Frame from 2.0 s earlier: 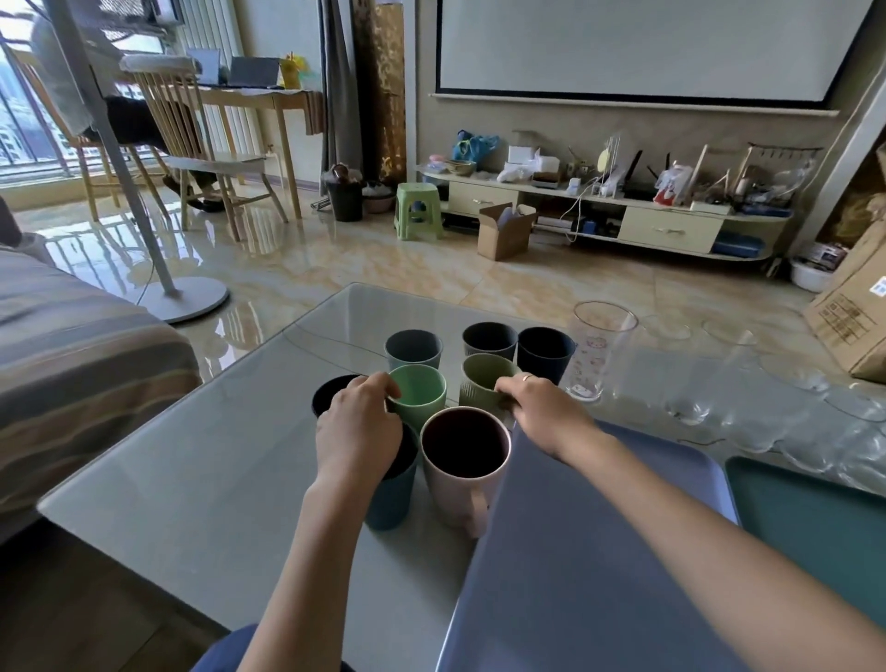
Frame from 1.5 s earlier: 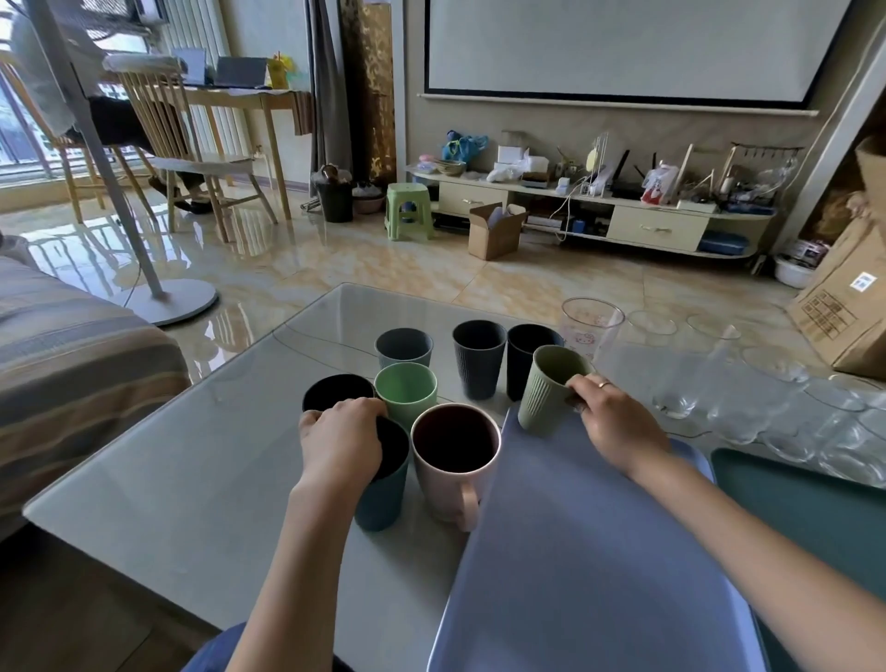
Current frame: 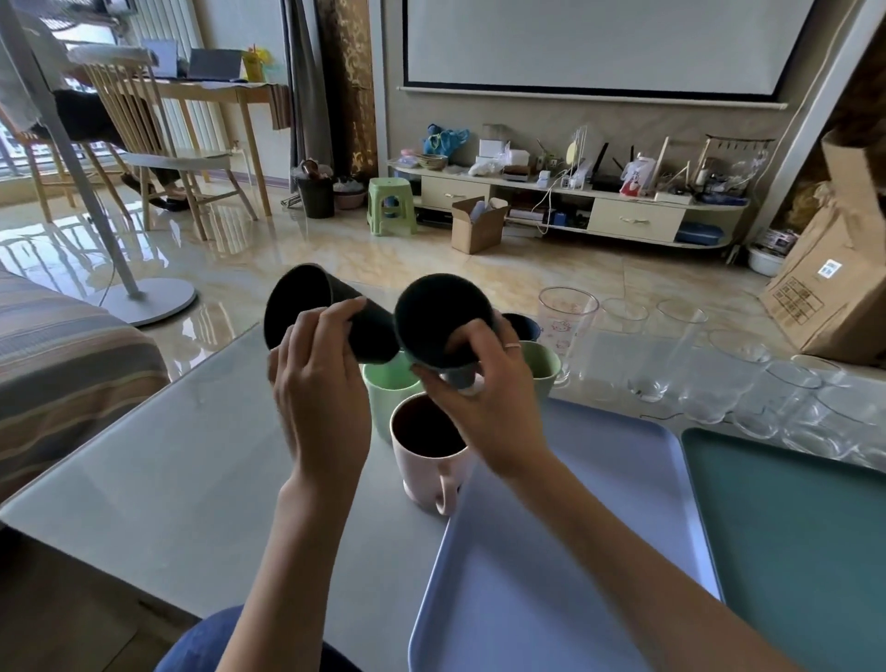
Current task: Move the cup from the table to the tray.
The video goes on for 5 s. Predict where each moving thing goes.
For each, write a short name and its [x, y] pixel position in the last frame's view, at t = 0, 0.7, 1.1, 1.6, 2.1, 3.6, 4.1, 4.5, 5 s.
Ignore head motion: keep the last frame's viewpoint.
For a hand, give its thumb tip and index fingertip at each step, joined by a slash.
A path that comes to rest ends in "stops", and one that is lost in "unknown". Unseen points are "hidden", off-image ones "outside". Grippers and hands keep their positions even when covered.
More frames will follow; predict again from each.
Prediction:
teal cup: [444, 327] [610, 431] [590, 399] [594, 388] stops
black cup: [330, 314] [528, 398] [517, 407] [566, 447] [668, 422] [665, 414] stops
dark gray cup: [457, 340] [457, 340] [457, 340] [457, 340] [457, 340] [457, 340] [448, 349] [443, 289] [538, 354]
navy blue cup: [521, 328] [521, 328] [521, 328] [521, 328] [521, 328] [521, 328] [482, 360] [490, 285] [622, 333]
left hand: [339, 329]/[355, 305] [507, 427]/[535, 397] [498, 437]/[526, 414] [560, 460]/[571, 452] [475, 419]/[490, 406] [415, 381]/[416, 377] [407, 377]/[415, 377] [419, 338]/[408, 295] [520, 393]/[515, 374]
right hand: [414, 367]/[446, 350] [592, 437]/[649, 387] [575, 407]/[617, 367] [544, 498]/[597, 410] [635, 426]/[707, 380] [482, 347]/[471, 331] [484, 332]/[474, 337] [500, 296]/[478, 291] [599, 353]/[574, 306]

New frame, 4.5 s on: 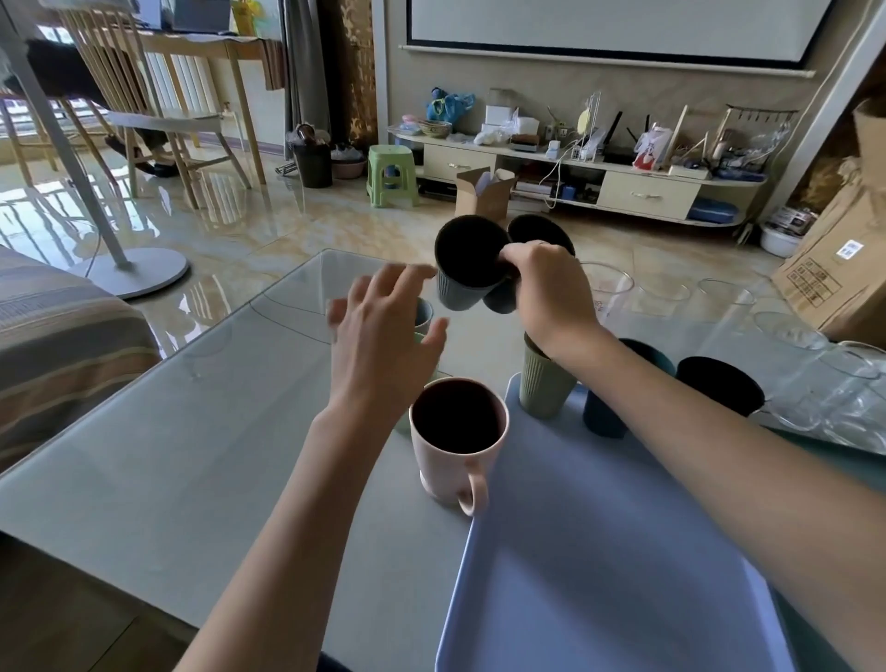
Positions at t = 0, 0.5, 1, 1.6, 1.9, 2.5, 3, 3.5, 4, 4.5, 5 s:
dark gray cup: [468, 262] [591, 340] [574, 422] stops
navy blue cup: [527, 258] [696, 313] [677, 475] [639, 451] [640, 448] [664, 456] stops
light green cup: [410, 370] [410, 370] [410, 370] [410, 370] [410, 370] [410, 370] [398, 374] [524, 284] [614, 402] [625, 439] [579, 507]
gray-blue ribbed cup: [422, 316] [422, 316] [422, 316] [422, 316] [422, 316] [422, 316] [415, 322] [625, 271] [871, 467] [861, 518] outside
left hand: [445, 318]/[432, 268] [566, 384]/[561, 362] [568, 414]/[564, 424] [541, 414]/[535, 428] [550, 431]/[536, 425] [340, 375]/[396, 360] [395, 366]/[395, 352] [508, 303]/[501, 290] [587, 415]/[585, 394] [590, 448]/[587, 440] [553, 518]/[553, 498]
right hand: [534, 271]/[508, 265] [663, 340]/[637, 283] [671, 471]/[666, 408] [650, 461]/[623, 437] [640, 458]/[620, 427] [497, 339]/[447, 310] [443, 314]/[422, 325] [651, 279]/[627, 260] [839, 478]/[819, 451] [775, 494]/[752, 483] [756, 508]/[740, 467]

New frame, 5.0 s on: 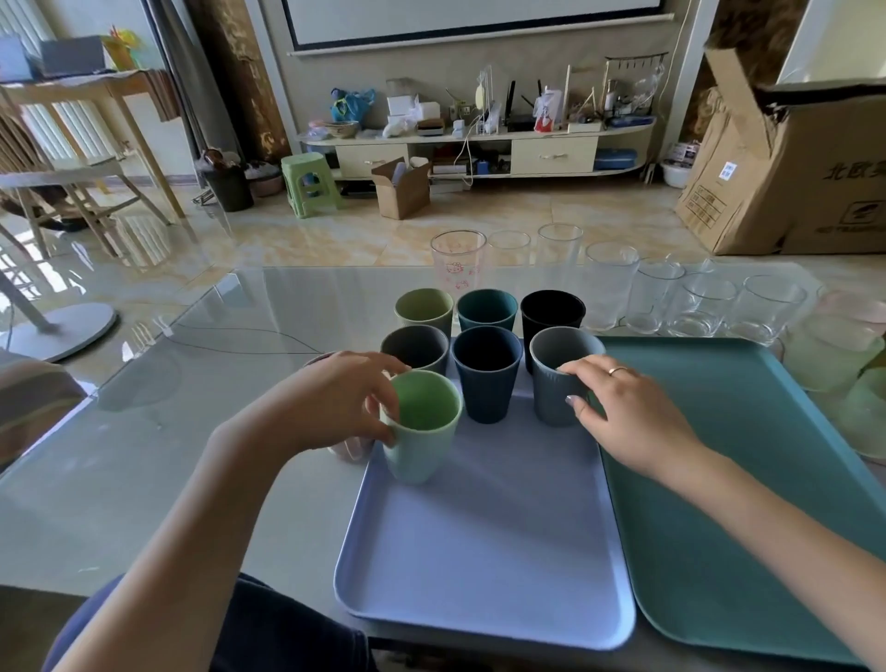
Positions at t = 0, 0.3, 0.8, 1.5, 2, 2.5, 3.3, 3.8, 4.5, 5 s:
light green cup: [418, 424] [407, 428] [396, 430] [394, 428] [404, 423] stops
pink mug: [349, 434] [349, 434] [349, 434] [336, 404] [323, 409] [331, 271] [538, 395] [411, 513] [392, 511] [380, 514]
left hand: [399, 437]/[400, 423] [385, 439]/[386, 424] [361, 442]/[367, 392] [362, 452]/[343, 392] [303, 384]/[329, 390] [312, 293]/[331, 278] [409, 382]/[402, 368] [383, 394]/[385, 395] [385, 449]/[378, 445] [395, 303]/[398, 303]
right hand: [571, 396]/[562, 368] [575, 401]/[561, 369] [579, 405]/[557, 359] [412, 465]/[399, 437] [408, 447]/[402, 417] [395, 360]/[407, 329] [564, 450]/[548, 467] [430, 583]/[423, 611] [378, 629]/[390, 597] [519, 408]/[502, 378]

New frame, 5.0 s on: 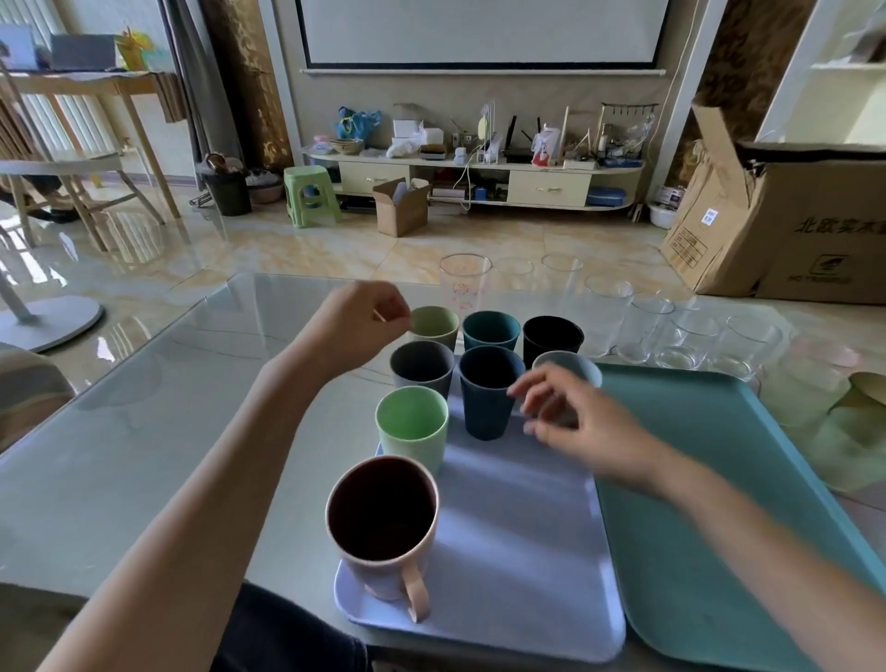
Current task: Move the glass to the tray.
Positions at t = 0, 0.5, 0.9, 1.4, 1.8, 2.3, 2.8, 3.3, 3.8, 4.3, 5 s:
tall clear glass: [558, 285] [558, 285] [555, 278] [579, 213] [571, 303] [499, 430] [489, 428] stops
plain clear glass: [511, 284] [511, 284] [511, 284] [511, 284] [511, 284] [511, 284] [511, 284] [511, 284] [511, 284] [525, 235] [700, 321]
glass with pink print: [465, 284] [465, 284] [465, 284] [465, 284] [465, 284] [465, 284] [465, 284] [465, 284] [465, 284] [458, 278] [546, 239]
left hand: [410, 321]/[413, 321] [494, 288]/[499, 253] [502, 292]/[494, 278] [516, 235]/[525, 195] [583, 286]/[558, 243] [510, 427]/[481, 386] [486, 432]/[468, 399] [450, 369]/[466, 311] [479, 283]/[482, 264] [456, 268]/[460, 274] [555, 214]/[560, 202]
right hand: [524, 426]/[510, 398] [537, 285]/[546, 244] [535, 277]/[545, 249] [555, 193]/[581, 138] [545, 264]/[574, 179] [476, 413]/[492, 333] [464, 426]/[489, 357] [493, 357]/[500, 305] [491, 288]/[519, 246] [508, 237]/[533, 203] [697, 302]/[710, 229]

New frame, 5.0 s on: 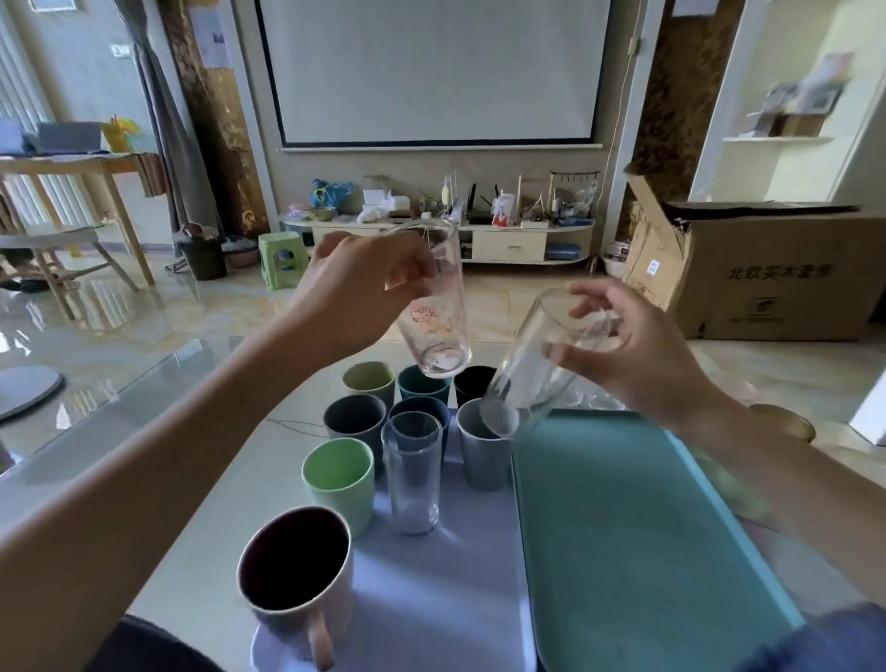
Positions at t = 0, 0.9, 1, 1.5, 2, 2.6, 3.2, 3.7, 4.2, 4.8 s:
plain clear glass: [541, 363] [493, 482] [489, 465] stops
glass with pink print: [432, 299] [422, 414] [415, 427] [418, 528] [408, 568] [404, 568] [398, 564] stops
frosted textured glass: [532, 362] [532, 362] [532, 362] [532, 362] [532, 362] [532, 362] [532, 362] [532, 362] [537, 367] [590, 330]
left hand: [431, 280]/[435, 271] [428, 407]/[428, 398] [428, 418]/[425, 409] [422, 525]/[422, 501] [400, 578]/[403, 573] [387, 598]/[397, 568] [361, 594]/[400, 571] [493, 333]/[513, 328] [529, 347]/[530, 342] [416, 271]/[447, 270]
right hand: [543, 348]/[564, 287] [475, 469]/[492, 402] [473, 471]/[489, 405] [473, 528]/[457, 434] [423, 594]/[428, 476] [416, 610]/[420, 489] [451, 583]/[425, 476] [545, 349]/[540, 302] [518, 362]/[533, 322] [575, 340]/[605, 272]

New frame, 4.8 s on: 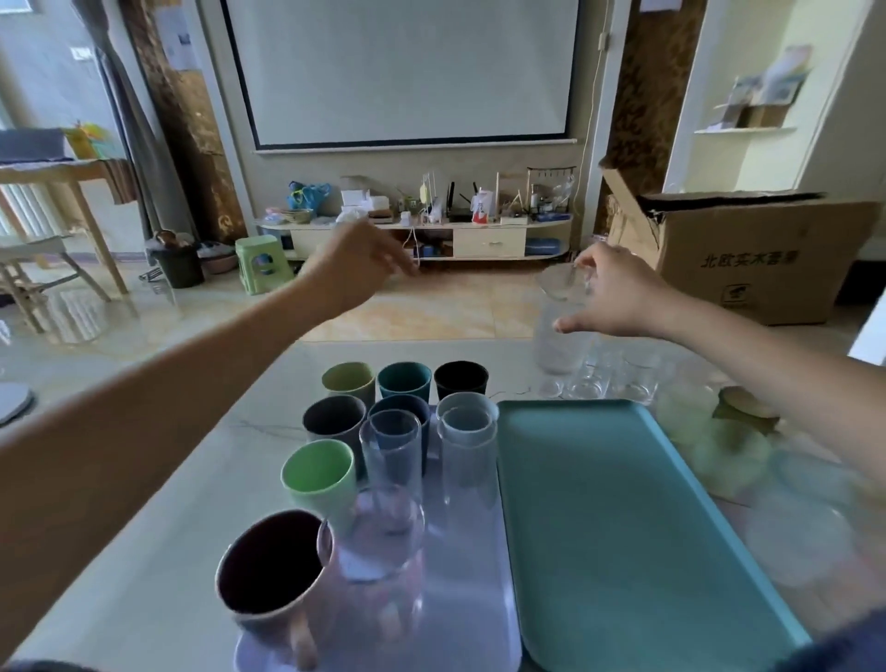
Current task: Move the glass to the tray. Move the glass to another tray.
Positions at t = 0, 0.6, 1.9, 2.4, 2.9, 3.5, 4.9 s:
pink mug: [280, 585] [280, 585] [280, 585] [256, 526] [240, 469] stops
tall clear glass: [393, 463] [393, 463] [393, 463] [360, 418] [331, 382] stops
plain clear glass: [469, 461] [469, 461] [469, 461] [425, 413] [390, 377] stops
glass with pink print: [375, 561] [375, 561] [375, 561] [347, 503] [315, 453] stops
frosted textured glass: [562, 320] [486, 556] [477, 549] [430, 496] [388, 450] stops
lavender tray: [395, 533] [395, 533] [399, 527] [365, 486] [332, 447] stops
dark green tray: [623, 527] [623, 527] [623, 527] [623, 527] [623, 527] [623, 527] [554, 512]
left hand: [388, 268]/[417, 265] [224, 537]/[246, 525] unknown
right hand: [547, 330]/[573, 263] [472, 594]/[485, 470] [496, 663]/outside [449, 588]/[449, 626] [404, 527]/[402, 557] [513, 475]/[524, 512] [568, 409]/[566, 377]

